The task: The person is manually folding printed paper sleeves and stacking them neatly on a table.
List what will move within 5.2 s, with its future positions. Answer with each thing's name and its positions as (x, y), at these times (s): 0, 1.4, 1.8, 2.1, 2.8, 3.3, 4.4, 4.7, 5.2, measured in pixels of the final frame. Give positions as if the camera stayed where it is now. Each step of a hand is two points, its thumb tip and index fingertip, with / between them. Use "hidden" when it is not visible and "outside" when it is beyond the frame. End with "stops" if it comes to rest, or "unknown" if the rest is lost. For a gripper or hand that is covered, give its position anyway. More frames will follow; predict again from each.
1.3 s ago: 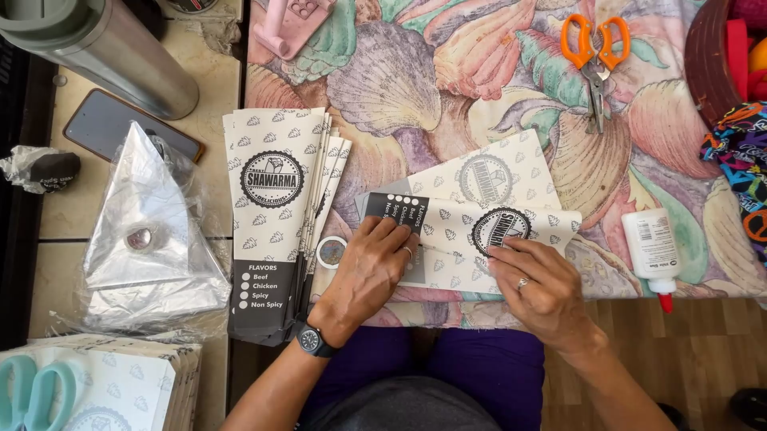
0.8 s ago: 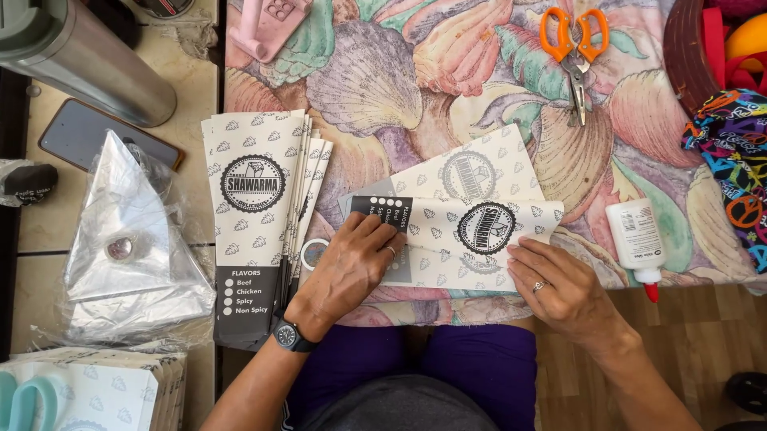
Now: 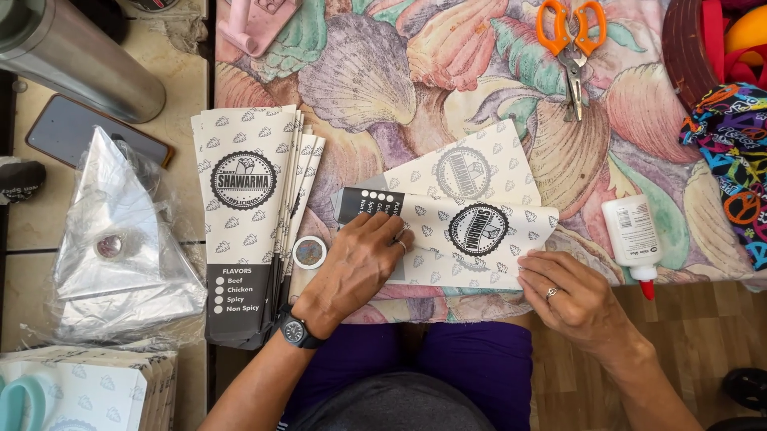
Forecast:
small round white and black cap: (309, 251) (417, 207) (372, 198) (527, 212) (547, 209) (363, 203) (573, 220) (576, 212) (576, 212)
printed shawarma paper sleeve: (449, 233) (349, 209) (372, 219) (387, 217) (406, 212) (429, 226) (456, 300) (478, 324) (474, 282)
left hand: (401, 236)/(400, 242) (442, 295)/(444, 252) (438, 289)/(443, 262) (437, 287)/(444, 249) (438, 286)/(446, 246) (438, 287)/(444, 263) (407, 237)/(457, 211) (425, 273)/(445, 245) (444, 305)/(418, 229)
right hand: (520, 274)/(521, 273) (419, 219)/(401, 203) (376, 215)/(359, 200) (529, 226)/(521, 211) (543, 226)/(542, 201) (365, 219)/(348, 203) (569, 234)/(583, 210) (600, 222)/(552, 209) (526, 234)/(534, 213)

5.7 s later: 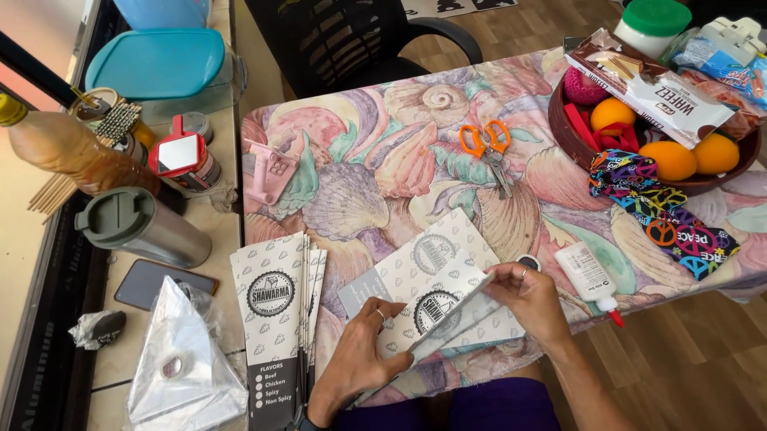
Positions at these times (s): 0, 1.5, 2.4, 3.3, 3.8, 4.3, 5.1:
printed shawarma paper sleeve: (425, 317) (403, 285) (402, 278) (402, 278) hidden hidden hidden
printed shawarma paper sleeve: hidden (574, 261) (456, 297) (442, 270) (443, 262) stops
printed shawarma paper sleeve: hidden hidden hidden (584, 324) (447, 312) (448, 315) (444, 267)
left hand: (409, 357)/(405, 308) (405, 344)/(371, 263) (415, 307)/(410, 309) (406, 273)/(408, 284) (428, 310)/(419, 288) (422, 306)/(417, 302) (404, 321)/(399, 310)
right hand: (486, 290)/(485, 276) (659, 277)/(674, 265) (550, 268)/(556, 255) (647, 340)/(616, 334) (485, 282)/(475, 287) (492, 289)/(473, 300) (473, 270)/(461, 271)

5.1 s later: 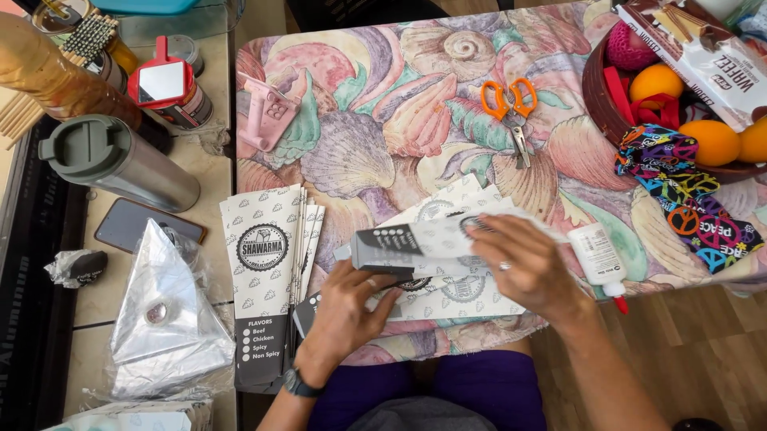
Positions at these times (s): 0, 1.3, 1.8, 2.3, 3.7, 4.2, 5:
printed shawarma paper sleeve: (449, 239) (414, 263) (444, 274) (432, 256) (432, 274) (431, 277) (432, 281)
printed shawarma paper sleeve: hidden hidden hidden (468, 278) (570, 186) stops
left hand: (401, 292)/(397, 281) (361, 316)/(355, 270) (392, 300)/(379, 297) (393, 286)/(381, 277) (397, 299)/(397, 289) (396, 330)/(404, 310) (364, 339)/(354, 316)
right hand: (480, 247)/(468, 246) (533, 217)/(497, 202) (508, 267)/(506, 243) (528, 279)/(536, 274) (456, 333)/(448, 323) (415, 335)/(416, 306) (502, 323)/(503, 306)

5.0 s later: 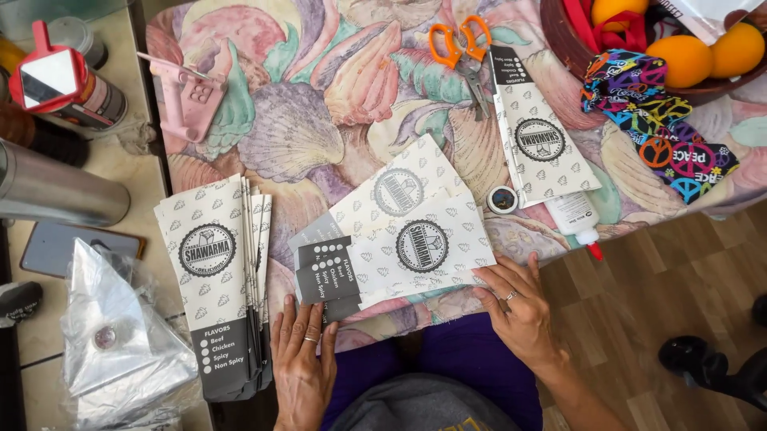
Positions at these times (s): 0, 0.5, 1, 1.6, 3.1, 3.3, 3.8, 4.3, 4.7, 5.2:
small round white and black cap: (502, 199) (502, 199) (502, 199) (502, 199) (358, 150) (421, 97) (345, 138) hidden hidden hidden
printed shawarma paper sleeve: (536, 132) (536, 132) (558, 97) (386, 114) (341, 97) (345, 100) (335, 87) (336, 106) stops
left hand: (336, 327)/(321, 305) (343, 329)/(297, 307) (302, 281)/(283, 277) (314, 111)/(312, 107) (329, 161)/(315, 145) (330, 163)/(316, 144) (345, 149)/(342, 133) (346, 168)/(344, 162) (291, 191)/(288, 189) (314, 176)/(284, 173)
right hand: (477, 288)/(476, 271) (543, 211)/(544, 190) (642, 97)/(634, 92) (440, 48)/outside (355, 167)/(351, 149) (414, 110)/(417, 94) (349, 154)/(346, 120) (375, 141)/(372, 136) (376, 133)/(374, 131) (381, 125)/(377, 123)

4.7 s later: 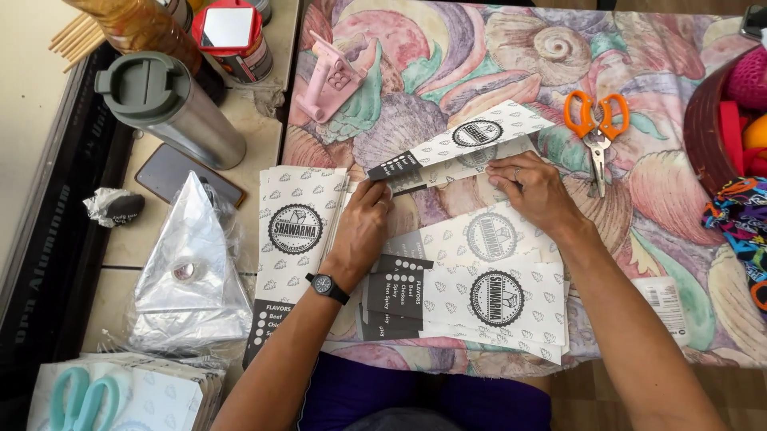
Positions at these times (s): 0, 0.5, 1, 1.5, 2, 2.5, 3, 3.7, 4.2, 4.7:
printed shawarma paper sleeve: (461, 144) (468, 140) (519, 120) (548, 273) (513, 305) (497, 315) (514, 284) (523, 341) (523, 341) hidden
printed shawarma paper sleeve: hidden hidden hidden hidden hidden hidden (647, 415) outside (528, 384) (505, 339)
left hand: (392, 205)/(388, 201) (419, 199)/(398, 188) (457, 123)/(483, 98) (496, 241)/(483, 240) (476, 294)/(470, 289) (485, 308)/(473, 295) (477, 250)/(471, 247) (447, 288)/(444, 262) (496, 343)/(490, 337) (479, 297)/(471, 287)
right hand: (492, 179)/(490, 176) (498, 173)/(495, 170) (575, 146)/(579, 138) (618, 231)/(697, 157) (552, 311)/(567, 294) (504, 315)/(515, 296) outside/(701, 422) (643, 403)/(646, 407) (533, 340)/(543, 337) (517, 325)/(516, 309)

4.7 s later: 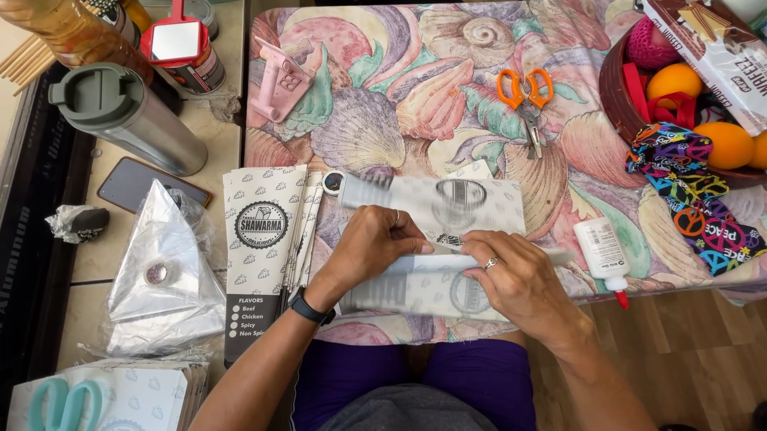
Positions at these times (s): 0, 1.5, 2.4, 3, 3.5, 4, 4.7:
printed shawarma paper sleeve: (446, 266) (443, 217) (441, 251) (440, 247) (440, 247) hidden hidden
printed shawarma paper sleeve: hidden (501, 67) (516, 121) (481, 223) (464, 243) (433, 256) (436, 252)
printed shawarma paper sleeve: hidden (611, 159) (611, 159) (611, 159) (611, 159) (603, 179) (574, 213)
left hand: (429, 248)/(422, 241) (406, 257)/(407, 231) (423, 307)/(420, 239) (434, 299)/(420, 250) (440, 225)/(437, 218) (402, 246)/(402, 214) (426, 296)/(411, 243)
right hand: (465, 266)/(460, 251) (495, 100)/(495, 79) (546, 138)/(548, 114) (502, 215)/(486, 190) (499, 237)/(482, 222) (599, 163)/(602, 133) (516, 217)/(521, 218)

